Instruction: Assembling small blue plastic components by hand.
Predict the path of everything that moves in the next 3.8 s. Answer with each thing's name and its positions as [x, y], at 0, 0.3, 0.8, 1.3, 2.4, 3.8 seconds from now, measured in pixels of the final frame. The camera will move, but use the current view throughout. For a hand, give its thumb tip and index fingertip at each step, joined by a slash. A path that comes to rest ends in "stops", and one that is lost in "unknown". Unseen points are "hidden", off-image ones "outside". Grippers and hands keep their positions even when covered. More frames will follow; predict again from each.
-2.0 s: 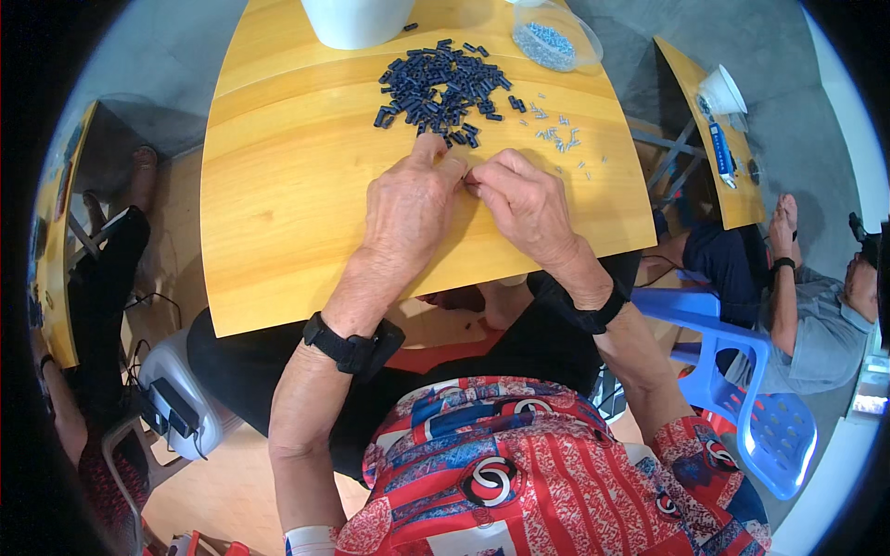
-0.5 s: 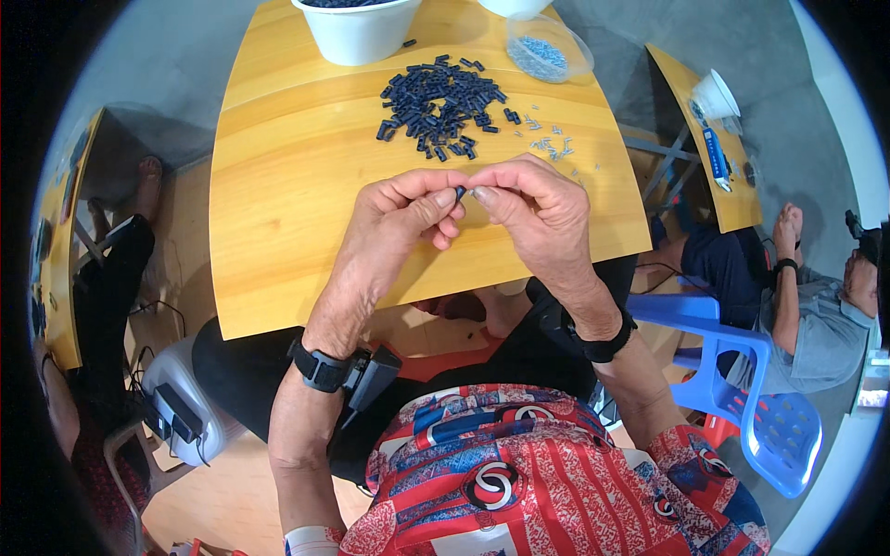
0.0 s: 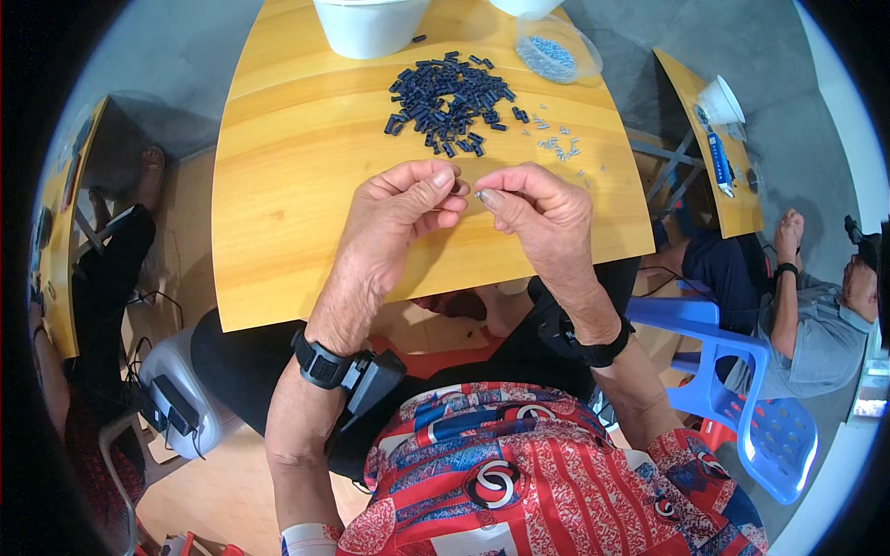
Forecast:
small dark blue plastic component: [456, 185] [451, 182] [465, 189] [474, 196] [470, 210] [449, 224]
left hand: [439, 175]/[451, 176] [430, 169]/[443, 171] [444, 177]/[456, 176] [455, 191]/[464, 191] [468, 216]/[474, 217] [441, 230]/[448, 229]
right hand: [487, 199]/[482, 190] [482, 200]/[478, 192] [483, 198]/[482, 189] [493, 193]/[492, 189] [484, 208]/[480, 203] [474, 236]/[471, 224]

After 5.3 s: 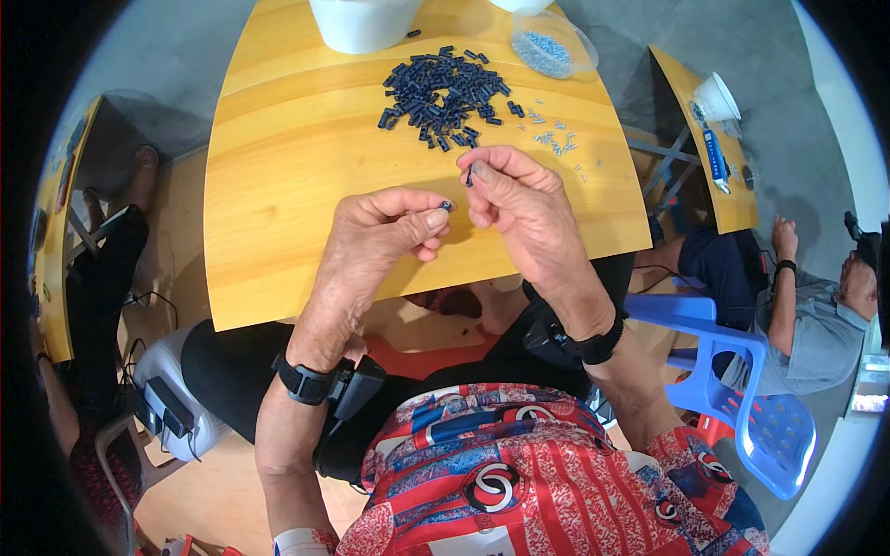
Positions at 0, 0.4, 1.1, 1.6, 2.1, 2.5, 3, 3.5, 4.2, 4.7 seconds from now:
small dark blue plastic component: [445, 206] [448, 204] [444, 196] [440, 193] [434, 187] [431, 180] [429, 186] [430, 179] [433, 182] [434, 186]
small dark blue plastic component: [470, 175] [451, 193] [447, 184] [441, 182] [437, 176] [434, 173] [433, 172] [433, 171] [433, 177] [438, 191]
left hand: [437, 216]/[441, 210] [441, 213]/[448, 209] [437, 208]/[445, 202] [438, 203]/[448, 198] [431, 195]/[441, 190] [425, 190]/[435, 185] [428, 195]/[434, 188] [425, 189]/[434, 185] [426, 193]/[437, 189] [426, 198]/[434, 194]
right hand: [476, 167]/[460, 166] [462, 180]/[451, 182] [454, 184]/[441, 180] [448, 180]/[435, 177] [438, 180]/[427, 176] [444, 176]/[434, 170] [437, 177]/[430, 178] [446, 157]/[432, 160] [438, 171]/[434, 174] [438, 211]/[445, 182]

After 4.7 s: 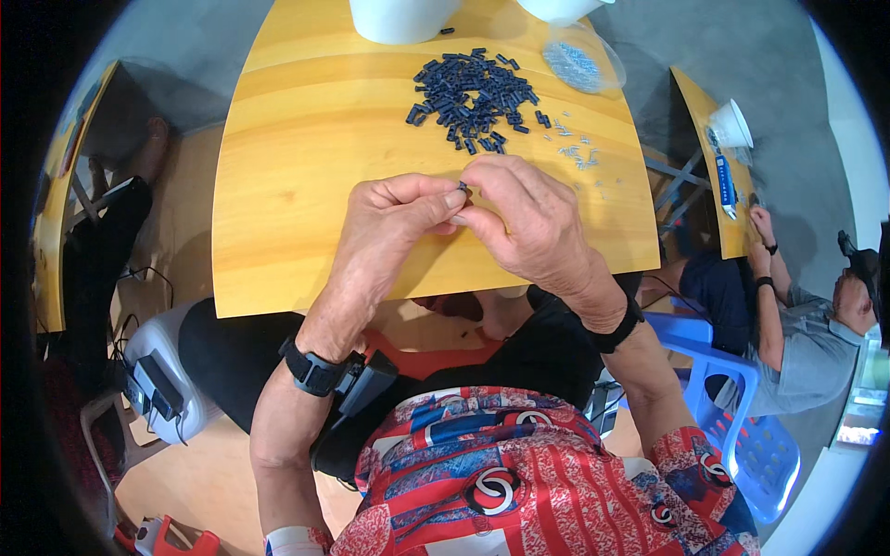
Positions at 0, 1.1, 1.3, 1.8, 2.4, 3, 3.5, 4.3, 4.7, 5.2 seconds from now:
small dark blue plastic component: [462, 188] hidden hidden hidden [485, 235] hidden hidden hidden hidden hidden
left hand: [452, 198]/[459, 196] [484, 251]/[491, 233] [483, 249]/[488, 237] [477, 246]/[478, 239] [475, 246]/[479, 235] [474, 247]/[478, 240] [478, 253]/[478, 240] [466, 254]/[459, 234] [465, 256]/[451, 220] [456, 263]/[448, 225]
right hand: [463, 213]/[476, 185] [490, 242]/[491, 253] [489, 245]/[492, 255] [487, 244]/[490, 248] [487, 224]/[497, 236] [450, 160]/[430, 136] [426, 189]/[408, 163] [409, 225]/[395, 170] [393, 241]/[391, 167] [413, 221]/[420, 162]

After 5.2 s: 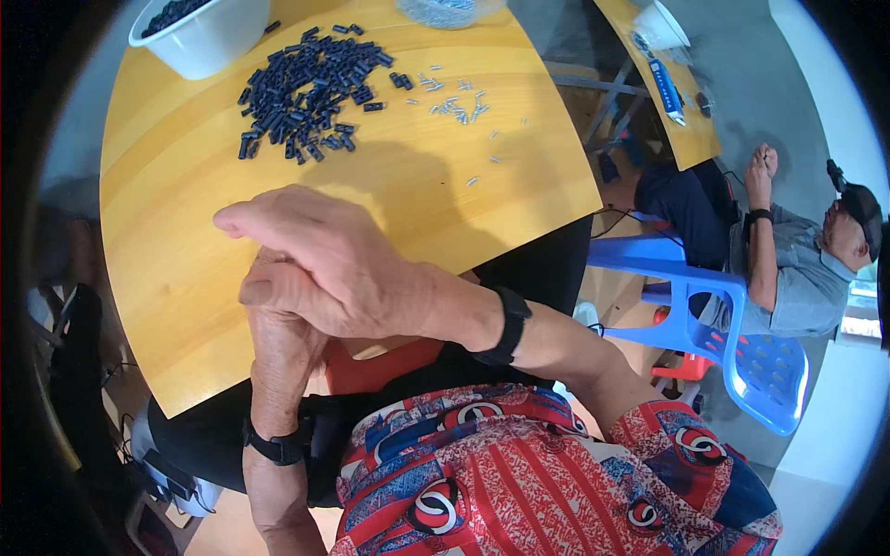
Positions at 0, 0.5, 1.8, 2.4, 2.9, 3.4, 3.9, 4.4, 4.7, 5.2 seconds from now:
tiny silver metal pin: hidden hidden hidden [406, 186] [404, 179] [407, 156] [402, 179] [395, 210] [387, 224] [392, 221]
left hand: [347, 286]/[323, 250] [388, 275]/[402, 270] [456, 194]/[464, 182] [369, 222]/[367, 198] [332, 239]/[330, 225] [308, 176]/[310, 151] [316, 167]/[317, 153] [364, 232]/[367, 214] [371, 239]/[374, 223] [371, 236]/[375, 224]
right hand: [244, 301]/[234, 225] [398, 296]/[393, 252] [589, 151]/[594, 133] [473, 208]/[469, 179] [413, 183]/[415, 175] [435, 161]/[435, 148] [409, 163]/[407, 158] [399, 208]/[381, 209] [396, 219]/[376, 205] [401, 215]/[381, 202]

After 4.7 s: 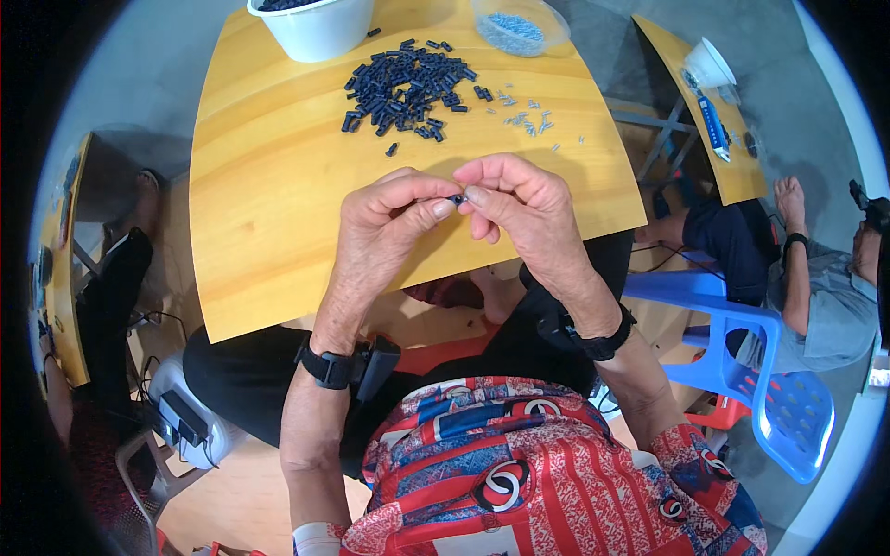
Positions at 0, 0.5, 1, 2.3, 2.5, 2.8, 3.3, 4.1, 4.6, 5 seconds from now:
left hand: [448, 209]/[453, 196] [448, 208]/[453, 198] [448, 203]/[453, 198] [456, 210]/[459, 204] [459, 215]/[460, 207] [459, 218]/[461, 212] [456, 217]/[457, 210] [453, 217]/[454, 210] [455, 218]/[458, 214] [444, 211]/[443, 205]
right hand: [473, 193]/[457, 181] [477, 192]/[461, 180] [489, 186]/[477, 182] [480, 201]/[468, 188] [480, 204]/[472, 184] [481, 206]/[471, 187] [473, 203]/[468, 190] [468, 203]/[462, 187] [465, 208]/[454, 190] [462, 195]/[457, 181]

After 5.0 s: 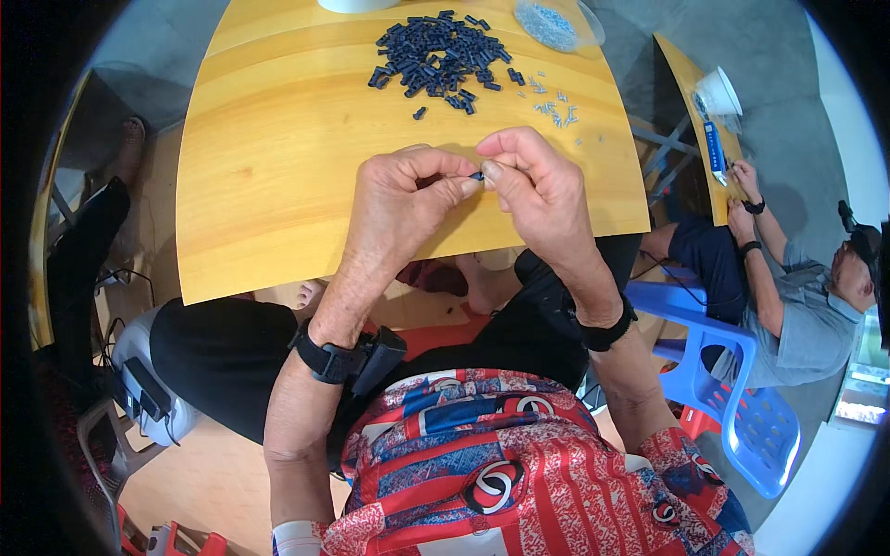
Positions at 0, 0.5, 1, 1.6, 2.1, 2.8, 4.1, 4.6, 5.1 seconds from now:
small dark blue plastic component: [477, 175] [473, 176] [467, 171] [467, 176] hidden hidden [444, 155] [438, 153] [401, 153]
left hand: [468, 185]/[466, 180] [468, 185]/[466, 179] [461, 182]/[460, 171] [461, 187]/[462, 174] [455, 174]/[454, 166] [446, 160]/[450, 158] [428, 156]/[439, 152] [428, 159]/[433, 157] [392, 163]/[397, 158]
right hand: [491, 171]/[487, 157] [488, 170]/[484, 153] [489, 158]/[480, 141] [483, 165]/[475, 142] [469, 158]/[463, 145] [471, 167]/[466, 158] [450, 172]/[458, 147] [453, 172]/[449, 149] [423, 107]/[418, 102]

